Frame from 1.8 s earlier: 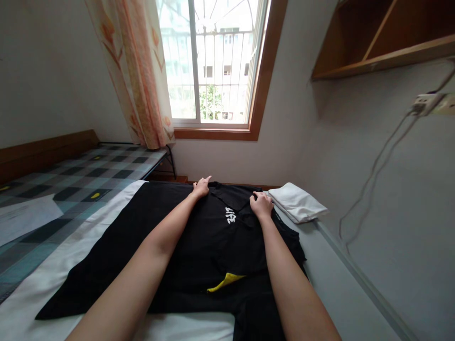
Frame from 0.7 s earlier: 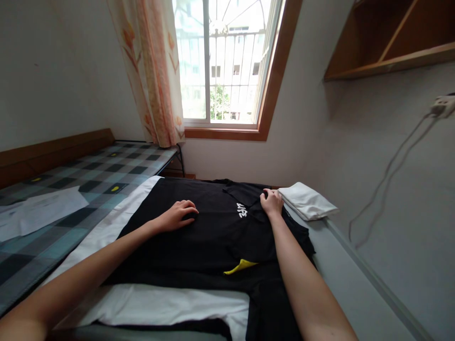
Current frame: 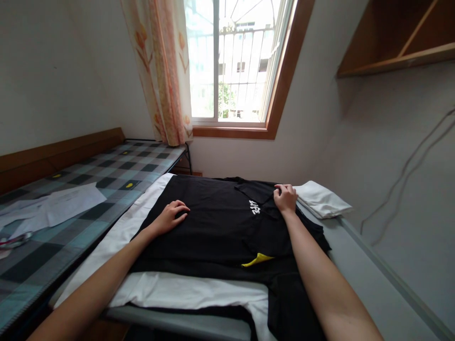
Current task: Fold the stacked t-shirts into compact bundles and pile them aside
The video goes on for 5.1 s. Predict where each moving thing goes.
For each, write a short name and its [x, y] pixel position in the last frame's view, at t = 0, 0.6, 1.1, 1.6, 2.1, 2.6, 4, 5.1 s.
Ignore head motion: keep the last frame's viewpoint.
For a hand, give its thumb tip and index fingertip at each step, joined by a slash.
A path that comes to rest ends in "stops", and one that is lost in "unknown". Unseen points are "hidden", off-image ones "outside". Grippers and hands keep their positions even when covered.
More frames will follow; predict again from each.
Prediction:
black t-shirt with white and yellow print: [230, 222] [230, 222] [230, 222] [230, 222] [228, 222] [228, 222] [227, 204] [229, 204]
left hand: [187, 215]/[190, 212] [182, 213]/[184, 213] [182, 215]/[184, 213] [157, 243]/[154, 241] [144, 245]/[148, 245] [140, 255]/[150, 248] [170, 191]/[167, 193] [170, 201]/[169, 192]
right hand: [278, 190]/[275, 187] [274, 191]/[271, 189] [267, 190]/[264, 191] [290, 264]/[285, 252] [300, 255]/[292, 250] [305, 251]/[297, 248] [284, 207]/[286, 210] [302, 210]/[300, 210]

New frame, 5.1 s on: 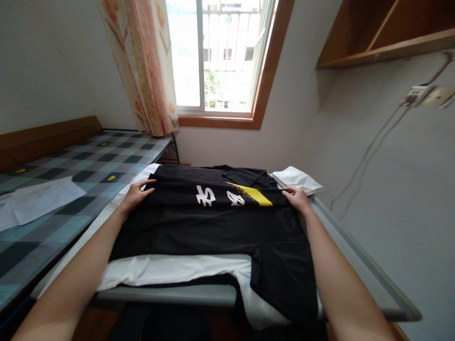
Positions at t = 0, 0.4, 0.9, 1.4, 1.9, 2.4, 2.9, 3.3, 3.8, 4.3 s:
black t-shirt with white and yellow print: [217, 190] [217, 190] [215, 190] [217, 190] [216, 189] [216, 189] [217, 189] [217, 189] [217, 188] [210, 199]
left hand: [158, 189]/[156, 182] [158, 190]/[157, 185] [158, 188]/[158, 184] [157, 187]/[158, 184] [155, 188]/[157, 182] [164, 194]/[165, 190] [165, 208]/[173, 200] [146, 204]/[154, 202] [133, 199]/[139, 199] [126, 220]/[132, 218]
right hand: [282, 192]/[280, 192] [281, 193]/[282, 193] [251, 178]/[247, 179] [234, 184]/[236, 187] [235, 182]/[236, 184] [240, 180]/[240, 180] [282, 191]/[282, 190] [292, 200]/[291, 200] [297, 197]/[297, 197] [293, 211]/[293, 215]

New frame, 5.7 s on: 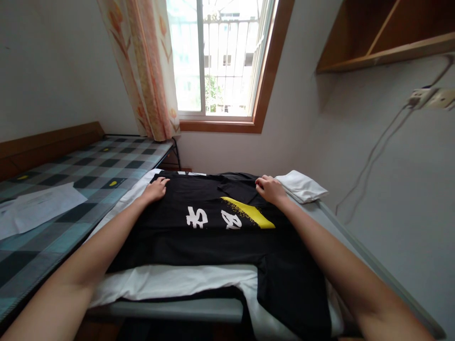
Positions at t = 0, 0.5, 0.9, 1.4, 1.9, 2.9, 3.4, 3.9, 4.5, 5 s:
left hand: [166, 187]/[169, 180] [168, 183]/[173, 173] [167, 180]/[169, 176] [159, 176]/[159, 175] [136, 218]/[143, 213] [207, 213]/[217, 207] [214, 211]/[221, 198] [222, 210]/[225, 208] [209, 211]/[218, 206] [134, 213]/[145, 210]
right hand: [258, 185]/[256, 184] [258, 181]/[256, 178] [258, 180]/[256, 180] [261, 178]/[258, 179] [278, 202]/[272, 200] [276, 204]/[273, 194] [279, 201]/[276, 199] [286, 201]/[282, 199] [279, 205]/[276, 201] [280, 204]/[277, 202]

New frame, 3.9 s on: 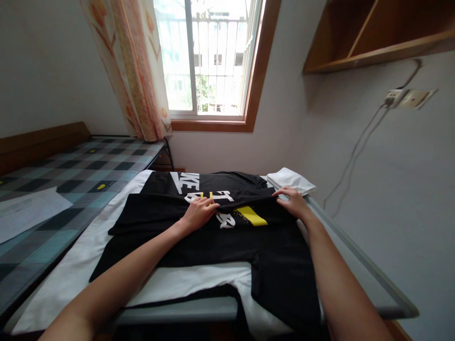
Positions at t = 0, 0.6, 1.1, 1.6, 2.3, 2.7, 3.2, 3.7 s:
left hand: [215, 210]/[219, 207] [203, 210]/[212, 205] [124, 217]/[136, 213] [135, 217]/[134, 218] [151, 193]/[147, 197] [151, 194]/[149, 195] [172, 206]/[173, 203] [175, 208]/[176, 205]
right hand: [277, 197]/[273, 196] [271, 202]/[268, 198] [272, 201]/[269, 199] [272, 203]/[271, 202] [275, 194]/[269, 187] [271, 201]/[267, 195] [274, 205]/[268, 202] [274, 204]/[268, 199]

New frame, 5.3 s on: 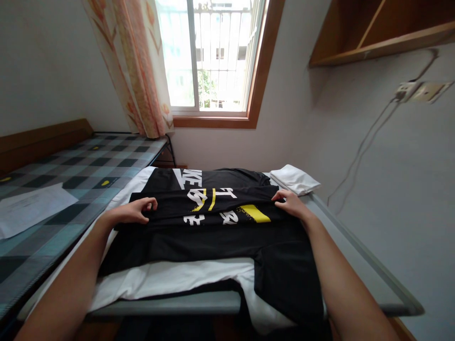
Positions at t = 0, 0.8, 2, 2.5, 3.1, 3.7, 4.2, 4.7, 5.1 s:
left hand: [145, 220]/[155, 212] [146, 219]/[154, 210] [137, 194]/[131, 200] [143, 199]/[136, 199] [145, 198]/[143, 195] [145, 200]/[143, 192] [145, 195]/[140, 190] [180, 219]/[178, 215] [177, 212]/[179, 214]
right hand: [277, 203]/[273, 202] [276, 203]/[273, 202] [275, 203]/[272, 202] [275, 203]/[271, 202] [276, 200]/[273, 200] [277, 201]/[275, 201] [288, 190]/[283, 189] [276, 202]/[272, 201] [276, 200]/[274, 199]

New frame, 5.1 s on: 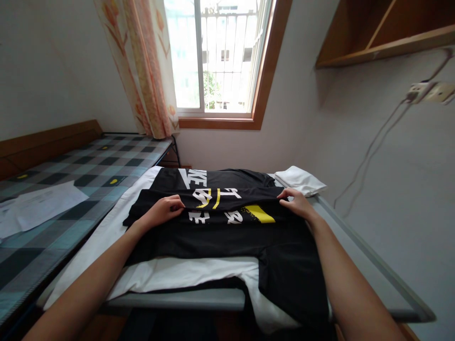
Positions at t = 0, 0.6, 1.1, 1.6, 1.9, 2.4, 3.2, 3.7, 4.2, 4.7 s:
left hand: [183, 210]/[185, 212] [185, 204]/[185, 204] [185, 207]/[185, 193] [163, 194]/[155, 188] [152, 193]/[146, 192] [150, 194]/[143, 192] [151, 194]/[148, 193] [149, 197]/[146, 196] [154, 199]/[154, 195] unknown
right hand: [280, 201]/[279, 200] [277, 196]/[279, 201] [237, 191]/[237, 184] [243, 197]/[246, 188] [254, 194]/[257, 187] [262, 189]/[271, 184] [256, 195]/[256, 186] [256, 195]/[253, 189] [256, 196]/[253, 193] [256, 196]/[253, 193]

